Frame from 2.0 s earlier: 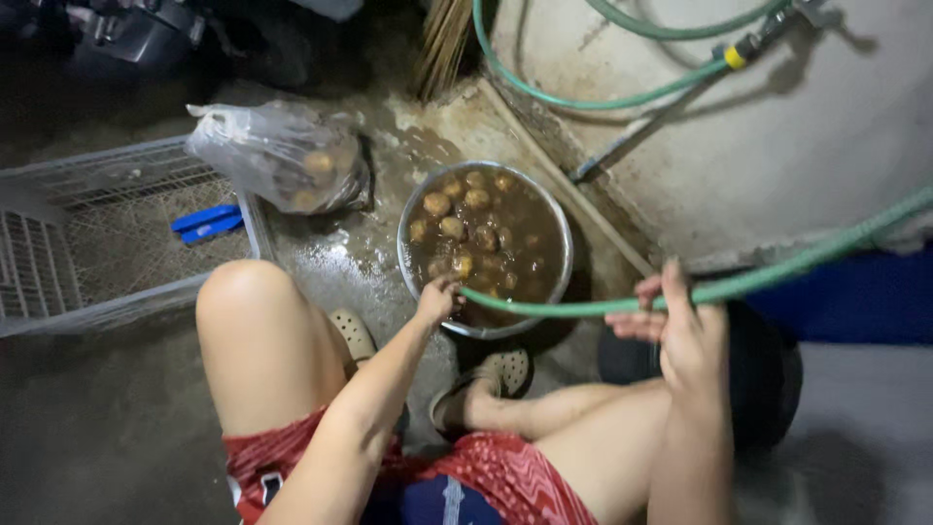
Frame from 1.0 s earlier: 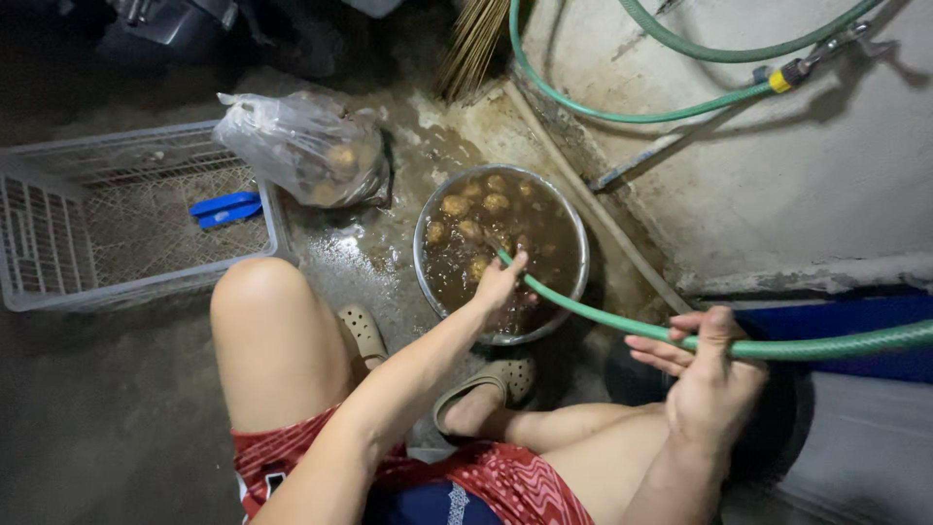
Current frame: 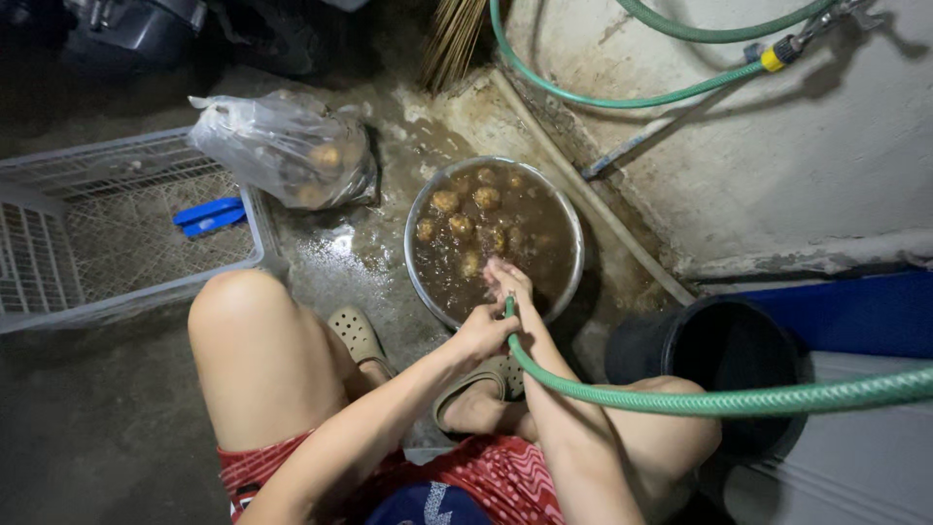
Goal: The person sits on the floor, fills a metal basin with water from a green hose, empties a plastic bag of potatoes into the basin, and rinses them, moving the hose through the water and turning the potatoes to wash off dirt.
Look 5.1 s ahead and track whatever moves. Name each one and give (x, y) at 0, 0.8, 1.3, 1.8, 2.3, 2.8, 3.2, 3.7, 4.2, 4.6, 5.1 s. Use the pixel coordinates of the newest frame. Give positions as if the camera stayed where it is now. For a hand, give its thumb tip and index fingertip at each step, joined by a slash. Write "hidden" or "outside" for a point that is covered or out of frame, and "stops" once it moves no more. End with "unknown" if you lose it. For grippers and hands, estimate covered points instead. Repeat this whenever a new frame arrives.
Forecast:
green garden hose: (685, 404) (746, 309) (730, 342) (709, 352) (694, 318) (664, 296) (651, 307) (628, 229) (588, 270) (602, 256) (776, 371)
left hand: (518, 323)/(521, 317) (503, 320)/(507, 321) (510, 317)/(511, 320) (514, 319)/(514, 320) (510, 312)/(511, 316) (450, 292)/(468, 301) (436, 295)/(437, 278) (364, 272)/(357, 261) (344, 287)/(336, 264) (365, 279)/(362, 265) (449, 317)/(454, 309)
right hand: (486, 250)/(485, 246) (660, 176)/(663, 175) (804, 88)/(867, 31) (825, 82)/outside (507, 365)/(498, 336) (477, 339)/(471, 332) (460, 343)/(456, 339) (405, 309)/(400, 310) (397, 328)/(387, 330) (432, 318)/(426, 320) (619, 394)/(611, 400)

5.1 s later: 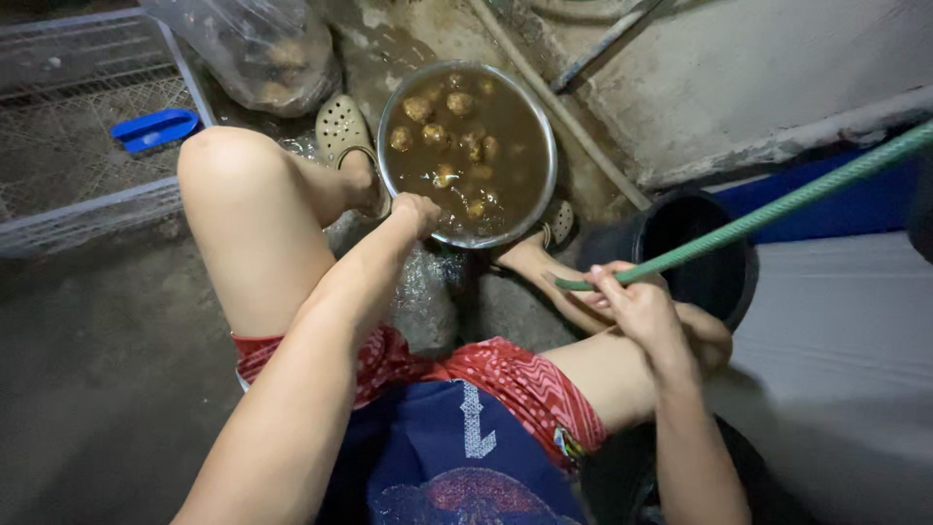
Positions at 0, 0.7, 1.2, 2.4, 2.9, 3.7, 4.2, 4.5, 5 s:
green garden hose: (736, 229) (764, 239) (656, 141) (703, 91) (690, 114) (679, 117) (691, 115) (706, 106) (704, 82)
round metal basin of potatoes: (466, 153) (470, 154) (475, 151) (475, 151) (471, 148) (472, 146) (475, 138) (478, 133) (480, 127)
left hand: (425, 229)/(429, 223) (417, 230)/(421, 225) (372, 213)/(367, 191) (428, 235)/(423, 231) (439, 222)/(445, 228) (436, 217)/(451, 224) (434, 211)/(447, 220) (438, 205)/(449, 214) (443, 198)/(452, 207)
right hand: (597, 271)/(589, 279) (639, 276)/(628, 285) (483, 220)/(471, 229) (537, 188)/(530, 197) (543, 206)/(529, 218) (545, 200)/(531, 213) (547, 196)/(533, 207) (553, 190)/(539, 200) (545, 176)/(534, 186)

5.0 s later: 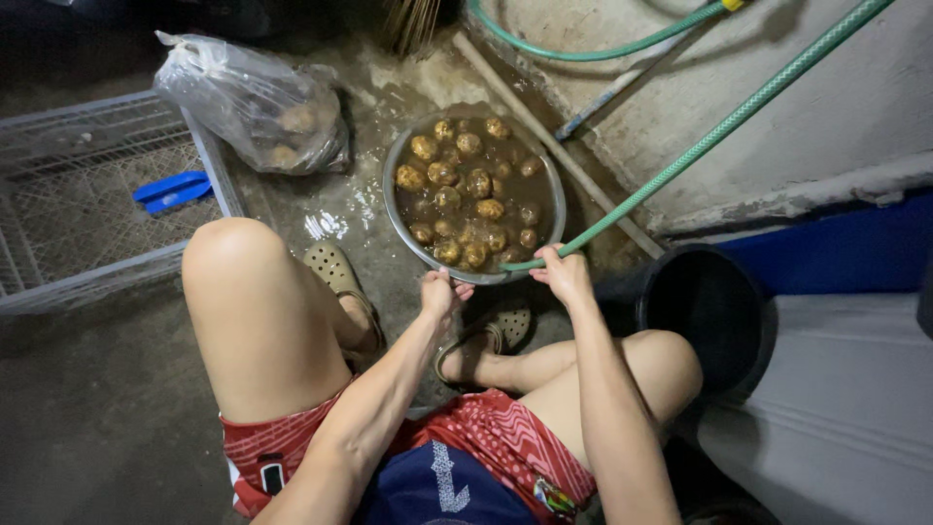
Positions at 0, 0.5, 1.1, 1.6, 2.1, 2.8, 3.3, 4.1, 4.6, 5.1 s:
green garden hose: (700, 149) (722, 174) (717, 172) (695, 165) (696, 161) (706, 168) (699, 141) (714, 171) (725, 164) (720, 160)
left hand: (443, 254)/(452, 264) (444, 252)/(454, 261) (445, 246)/(454, 256) (445, 245)/(456, 255) (446, 244)/(457, 255) (448, 242)/(465, 253) stops
right hand: (541, 237)/(531, 245) (564, 219)/(552, 223) (554, 222)/(540, 225) (514, 209)/(501, 211) (501, 193)/(489, 194) (517, 190)/(506, 191) (501, 224)/(491, 238) (556, 221)/(540, 238) (563, 206)/(548, 218) (549, 198)/(534, 210)

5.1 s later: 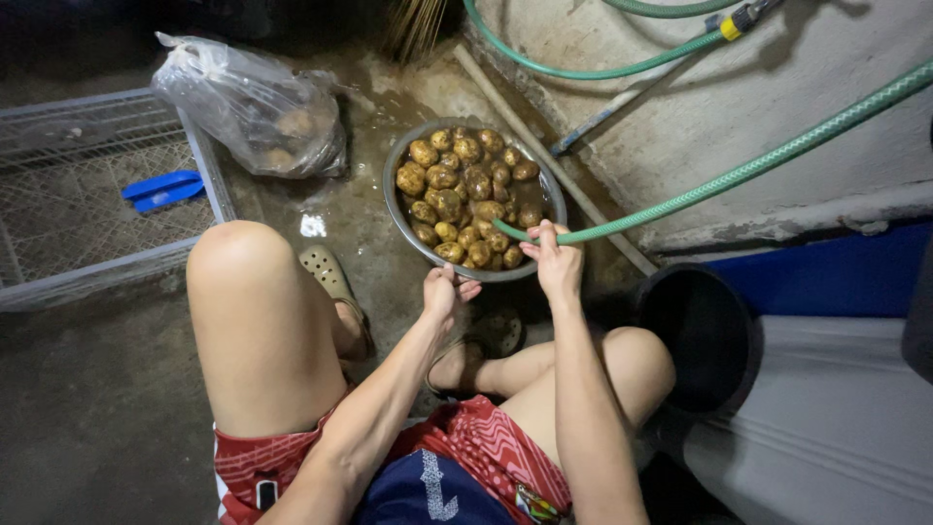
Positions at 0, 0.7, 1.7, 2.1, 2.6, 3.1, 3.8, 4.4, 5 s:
green garden hose: (714, 187) (742, 195) (716, 132) (685, 85) (698, 59) (682, 60) stops
right hand: (546, 215)/(531, 226) (583, 212)/(568, 219) (554, 221)/(537, 242) (538, 202)/(527, 227) (537, 198)/(528, 223) (536, 191)/(528, 218) stops

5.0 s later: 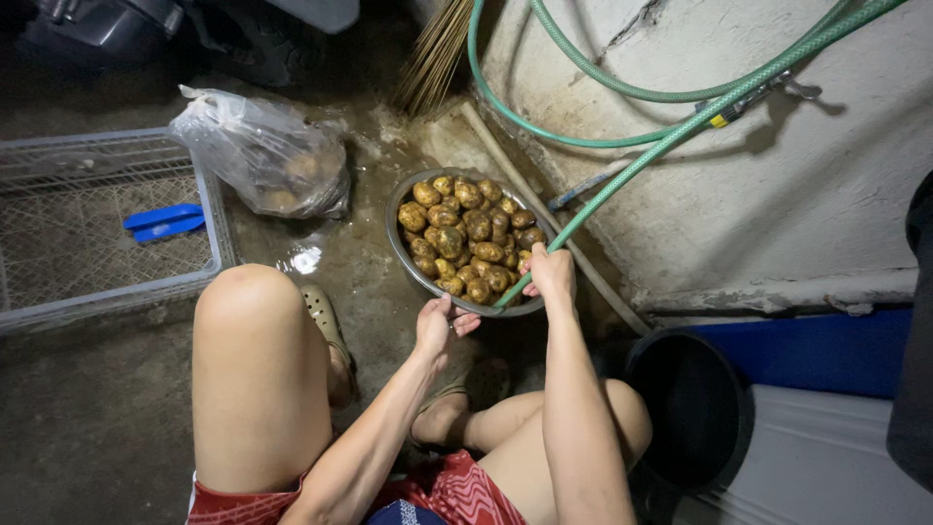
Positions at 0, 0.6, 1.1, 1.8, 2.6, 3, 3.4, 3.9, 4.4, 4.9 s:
green garden hose: (678, 136) (675, 142) (662, 157) (675, 173) (700, 209) (686, 199) (708, 181) (732, 224) (729, 245) (700, 239)
round metal basin of potatoes: (472, 241) (474, 242) (471, 251) (459, 266) stops
left hand: (446, 286)/(458, 296) (447, 285)/(459, 296) (441, 299)/(456, 310) (417, 324)/(429, 328) (425, 327)/(410, 305) (509, 363)/(517, 342) (480, 357)/(495, 336) (427, 331)/(439, 312) (418, 341)/(433, 323) (422, 327)/(425, 308)
right hand: (536, 244)/(527, 268) (539, 244)/(527, 267) (505, 238)/(490, 259) (514, 246)/(501, 262) (562, 281)/(550, 296) (530, 293)/(525, 291) (520, 275)/(526, 278) (585, 291)/(581, 298) (592, 301)/(590, 304) (591, 282)/(585, 299)

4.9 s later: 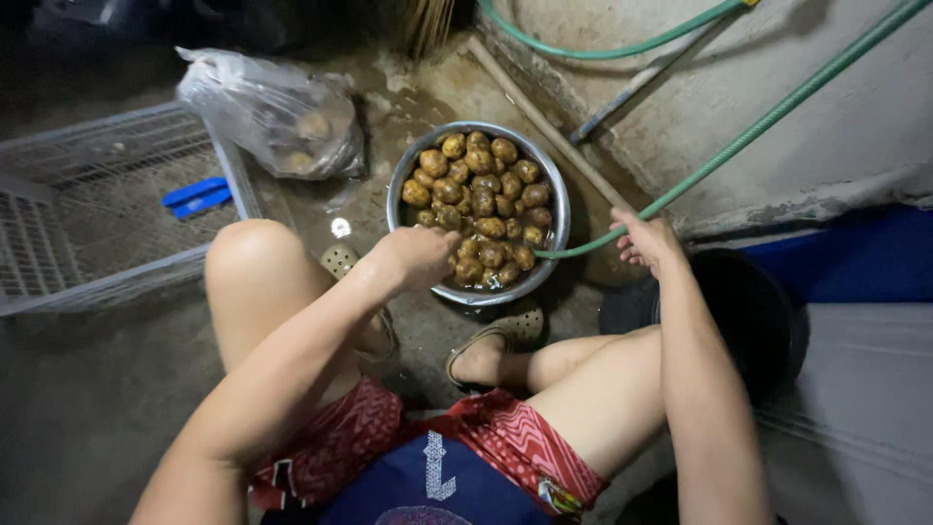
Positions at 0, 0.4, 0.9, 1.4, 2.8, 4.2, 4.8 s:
green garden hose: (736, 147) (716, 131) (727, 121) (695, 142) (687, 142) (693, 172) (702, 159)
left hand: (444, 268)/(445, 249) (440, 234)/(434, 204) (426, 237)/(426, 193) (437, 256)/(444, 227) (485, 275)/(495, 246) (409, 279)/(417, 246) (399, 281)/(411, 248)
right hand: (617, 210)/(612, 229) (612, 197)/(600, 217) (603, 210)/(594, 223) (586, 227)/(580, 236) (569, 229)/(564, 241) (601, 230)/(604, 234) (619, 214)/(626, 219)

